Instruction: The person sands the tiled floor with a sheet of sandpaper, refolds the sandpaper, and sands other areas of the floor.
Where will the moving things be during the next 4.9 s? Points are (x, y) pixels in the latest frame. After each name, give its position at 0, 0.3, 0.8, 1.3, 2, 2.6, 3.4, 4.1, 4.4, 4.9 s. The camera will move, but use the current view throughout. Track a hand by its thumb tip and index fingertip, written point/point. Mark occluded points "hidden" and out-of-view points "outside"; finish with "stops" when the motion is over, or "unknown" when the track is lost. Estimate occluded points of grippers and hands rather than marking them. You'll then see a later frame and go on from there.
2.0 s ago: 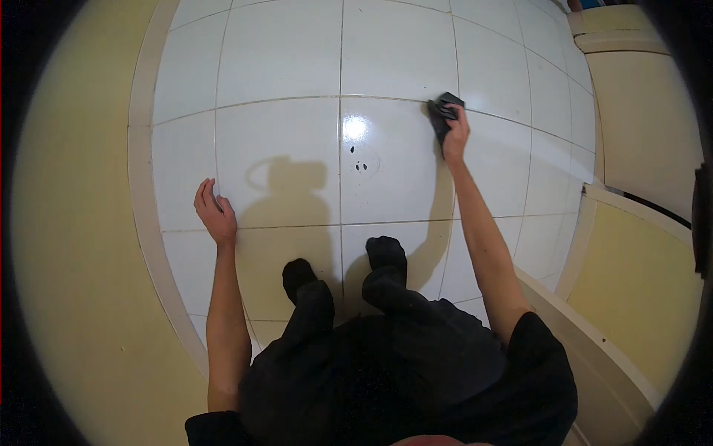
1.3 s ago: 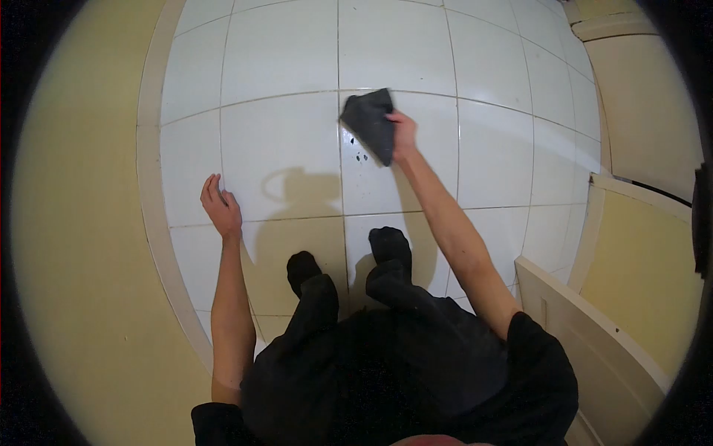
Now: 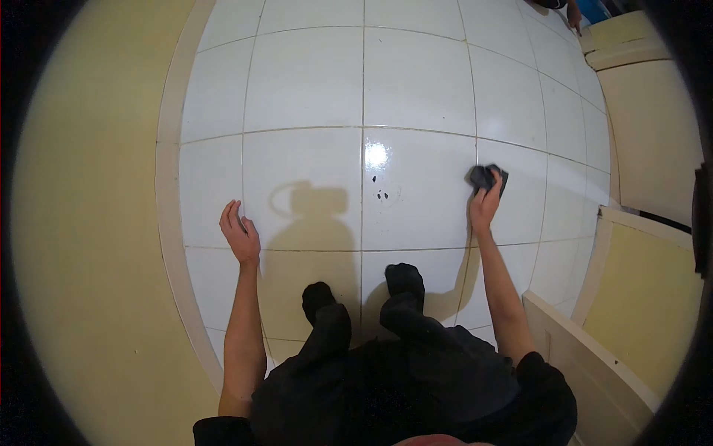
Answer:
dark gray sandpaper sheet: (487, 180) (453, 118) (334, 134) (445, 217) (476, 253) (466, 127) (403, 162) (498, 242) (514, 185) (479, 95)
right hand: (484, 188)/(492, 170) (453, 128)/(456, 108) (342, 143)/(328, 130) (460, 213)/(450, 204) (472, 262)/(488, 245) (464, 131)/(469, 113) (409, 176)/(400, 157) (494, 249)/(507, 233) (513, 188)/(523, 175) (472, 93)/(485, 78)

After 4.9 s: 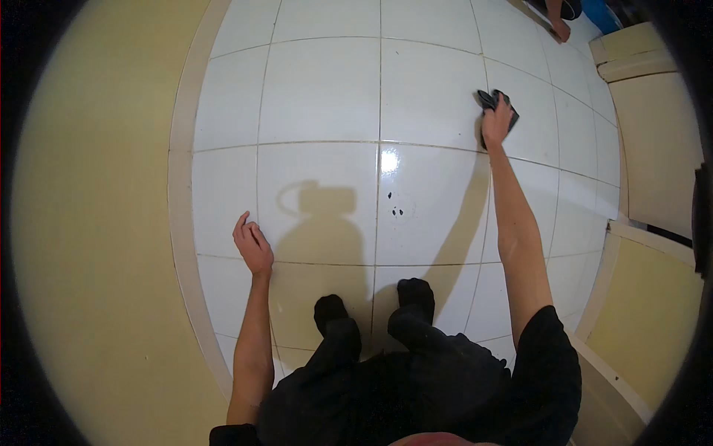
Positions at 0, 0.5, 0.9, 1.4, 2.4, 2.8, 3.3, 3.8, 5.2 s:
dark gray sandpaper sheet: (494, 110) (373, 67) (349, 135) (439, 208) (505, 199) (439, 139) (370, 199) (416, 242) (454, 163)
right hand: (487, 108)/(500, 93) (371, 80)/(361, 60) (356, 151)/(339, 138) (448, 205)/(434, 186) (501, 211)/(507, 190) (441, 154)/(435, 130) (379, 210)/(361, 197) (425, 242)/(415, 218) (455, 172)/(454, 152)

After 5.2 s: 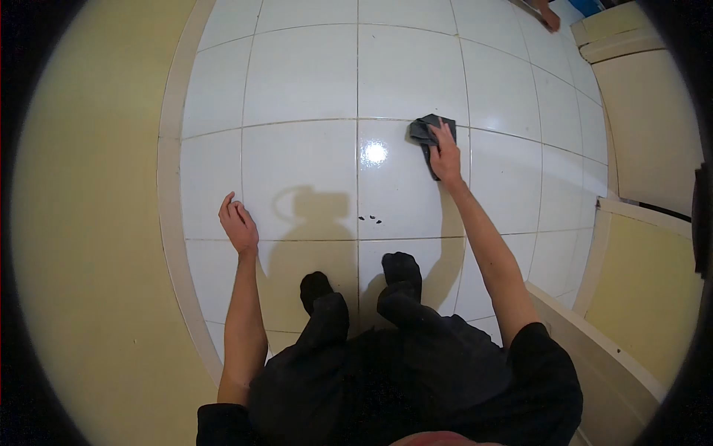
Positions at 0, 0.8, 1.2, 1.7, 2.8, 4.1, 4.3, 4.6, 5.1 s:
dark gray sandpaper sheet: (432, 136) (401, 192) (501, 258) (516, 231) (386, 159) (367, 202) (383, 204) (462, 220) (471, 246)
left hand: (239, 206)/(240, 205) (239, 207)/(240, 205) (239, 207)/(240, 205) (242, 206)/(243, 205) (245, 220)/(243, 211) (284, 308)/(273, 296) stops
right hand: (434, 145)/(431, 125) (408, 176)/(398, 176) (516, 256)/(510, 246) (513, 230)/(526, 224) (389, 174)/(379, 157) (373, 201)/(364, 189) (390, 197)/(383, 192) (476, 216)/(467, 205) (473, 250)/(481, 235)

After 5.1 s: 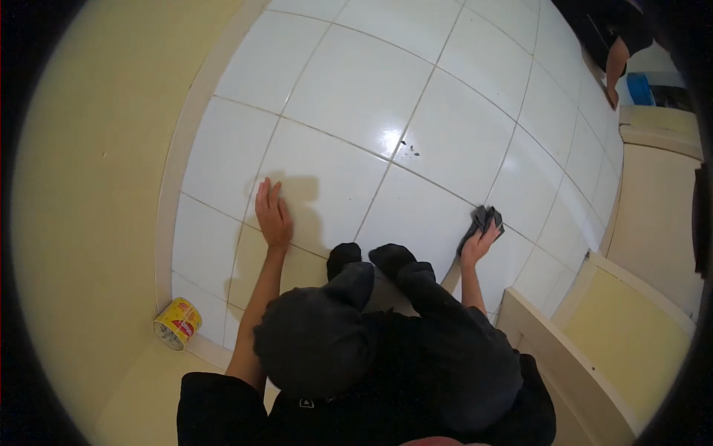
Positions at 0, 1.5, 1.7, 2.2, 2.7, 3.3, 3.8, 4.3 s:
dark gray sandpaper sheet: (481, 224) (505, 176) (505, 177) (505, 177) (505, 131) (421, 59) (348, 89) (347, 163)
left hand: (280, 199)/(278, 183) (309, 324)/(313, 326) (307, 324)/(312, 326) (302, 323)/(309, 324) (245, 255)/(257, 254) (257, 183)/(248, 169) stops
right hand: (481, 229)/(493, 218) (502, 182)/(512, 171) (502, 182)/(512, 170) (502, 182)/(513, 171) (502, 133)/(511, 123) (414, 66)/(418, 50) (350, 103)/(338, 88) (354, 175)/(337, 167)

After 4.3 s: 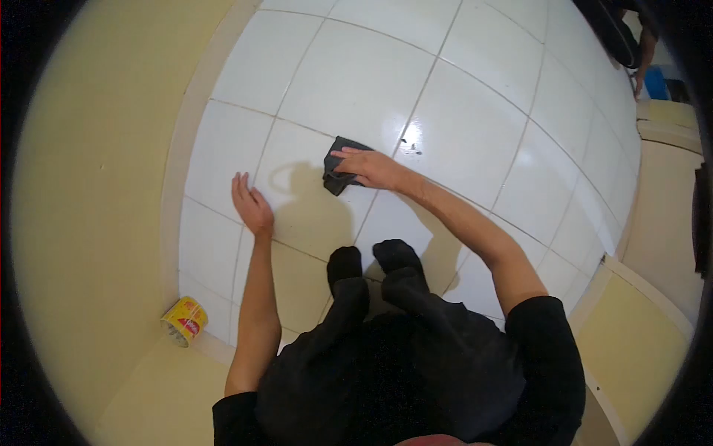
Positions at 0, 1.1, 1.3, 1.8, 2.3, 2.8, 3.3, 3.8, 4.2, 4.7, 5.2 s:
dark gray sandpaper sheet: (344, 164) (464, 85) (447, 55) (355, 40) (313, 93) (342, 162) (459, 149) (515, 130) (445, 63) (346, 89) (349, 173)
right hand: (352, 176)/(334, 168) (460, 83)/(463, 70) (437, 49)/(446, 40) (342, 42)/(343, 29) (311, 111)/(300, 99) (347, 182)/(332, 173) (461, 140)/(462, 127) (515, 123)/(522, 123) (442, 59)/(449, 56) (346, 101)/(344, 90) (350, 193)/(343, 180)

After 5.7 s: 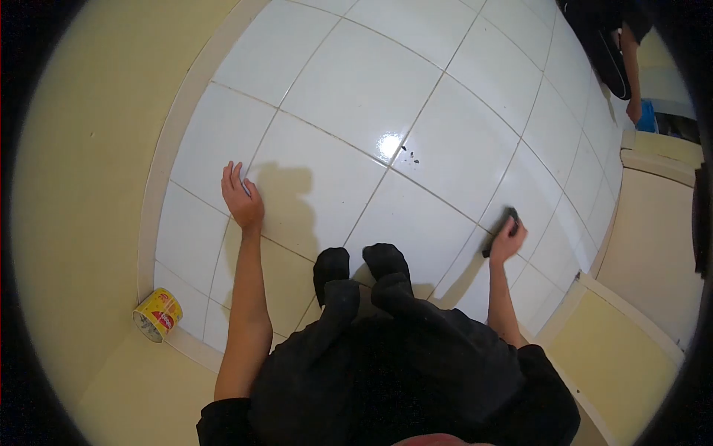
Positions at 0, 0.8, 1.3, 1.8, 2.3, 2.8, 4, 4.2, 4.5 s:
dark gray sandpaper sheet: (505, 225) (524, 153) (476, 96) (415, 118) (396, 164) (442, 212) (489, 139) (457, 126) (406, 131)
right hand: (511, 218)/(515, 217) (527, 147)/(531, 149) (477, 96)/(481, 93) (414, 132)/(413, 117) (393, 180)/(391, 165) (450, 211)/(447, 199) (490, 140)/(497, 134) (457, 131)/(463, 120) (406, 143)/(411, 128)

